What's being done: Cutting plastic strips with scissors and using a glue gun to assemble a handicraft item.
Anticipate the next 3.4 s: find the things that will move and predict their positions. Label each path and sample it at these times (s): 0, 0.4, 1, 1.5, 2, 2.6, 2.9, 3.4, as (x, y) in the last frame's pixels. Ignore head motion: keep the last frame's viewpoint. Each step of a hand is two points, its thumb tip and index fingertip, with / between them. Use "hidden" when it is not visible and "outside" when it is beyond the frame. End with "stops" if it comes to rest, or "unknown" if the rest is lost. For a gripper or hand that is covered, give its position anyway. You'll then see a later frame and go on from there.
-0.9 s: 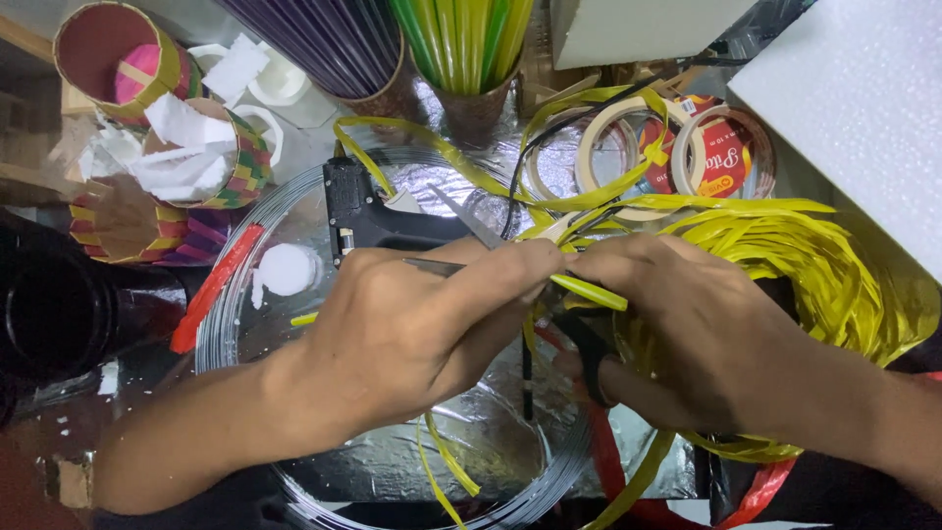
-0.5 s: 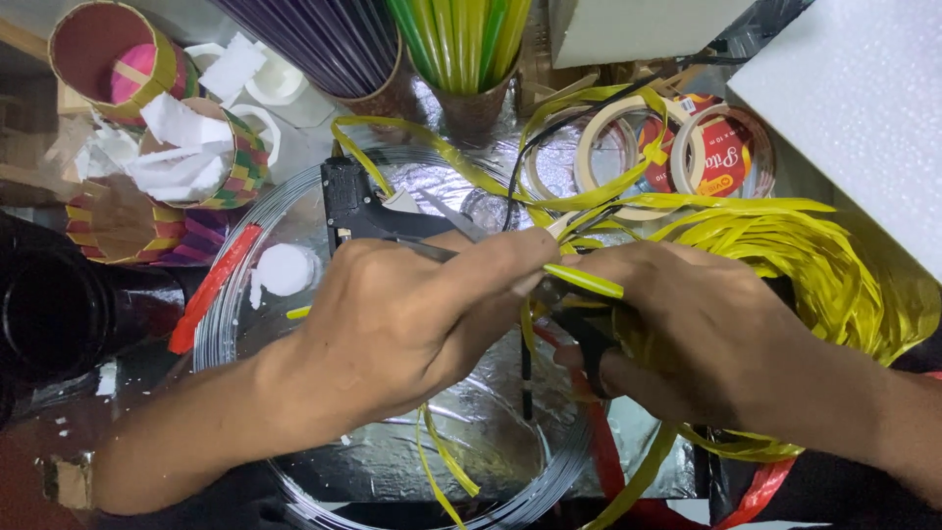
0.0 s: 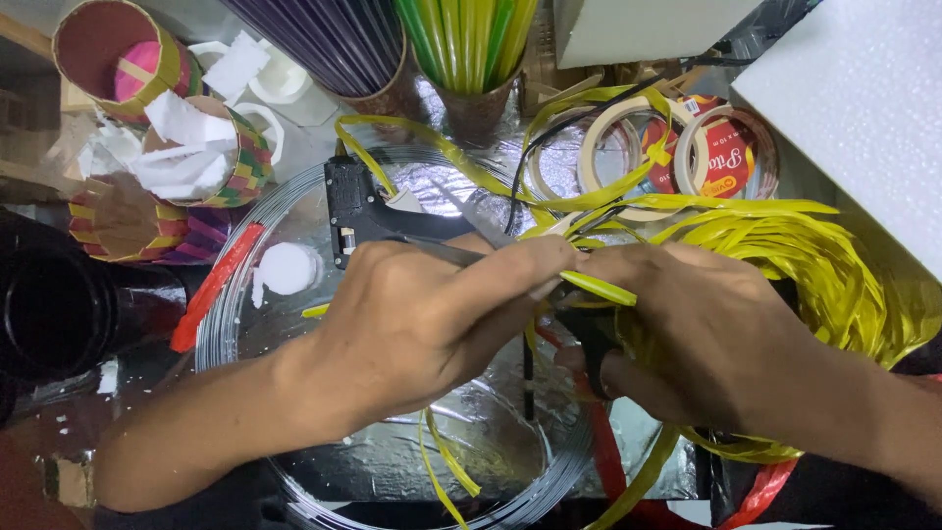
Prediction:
black-handled scissors: (548, 283) (612, 245) (634, 226) (587, 263) (626, 250) (580, 295) (635, 269) (633, 249)
short yellow plastic strip: (598, 287) (447, 163) (508, 229) (590, 315) (501, 207) (411, 134) (473, 161) (583, 297)
long yellow plastic strip: (316, 311) (300, 283) (275, 243) stops
left hand: (536, 287)/(563, 247) (411, 202)/(459, 192) (493, 267)/(496, 293) (574, 346)/(545, 350) (515, 251)/(504, 242) (432, 160)/(429, 162) (494, 218)/(466, 199) (553, 308)/(569, 278)
right hand: (611, 360)/(584, 269) (637, 353)/(632, 230) (613, 333)/(645, 202) (615, 348)/(602, 246) (627, 373)/(616, 259) (633, 445)/(593, 319) (641, 398)/(624, 263) (608, 335)/(630, 234)

